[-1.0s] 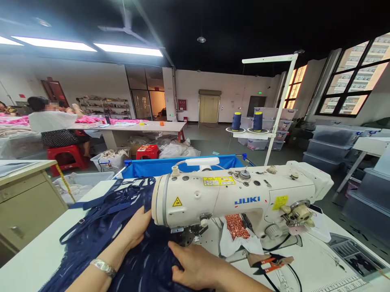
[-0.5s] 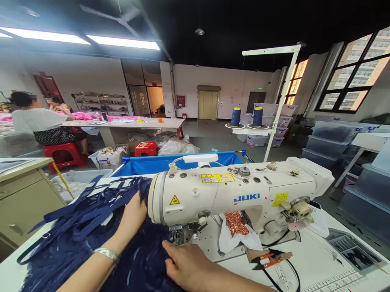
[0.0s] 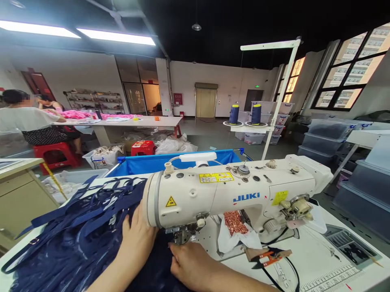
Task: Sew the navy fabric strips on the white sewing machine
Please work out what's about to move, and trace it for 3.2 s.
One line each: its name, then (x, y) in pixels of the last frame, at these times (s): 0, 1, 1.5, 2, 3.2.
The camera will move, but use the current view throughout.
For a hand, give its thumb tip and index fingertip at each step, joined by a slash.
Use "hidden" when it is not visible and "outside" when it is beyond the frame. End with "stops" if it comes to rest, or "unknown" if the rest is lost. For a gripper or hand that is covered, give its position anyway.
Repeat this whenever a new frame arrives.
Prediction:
bunch of navy fabric pieces with straps: (94, 242) (101, 249) (101, 253) (102, 256) (103, 258)
left hand: (153, 223)/(158, 211) (160, 244)/(172, 238) (163, 244)/(176, 239) (160, 247)/(178, 236) (162, 246)/(175, 241)
right hand: (176, 260)/(171, 257) (184, 237)/(182, 233) (192, 246)/(178, 241) (193, 240)/(185, 234) (194, 238)/(187, 234)

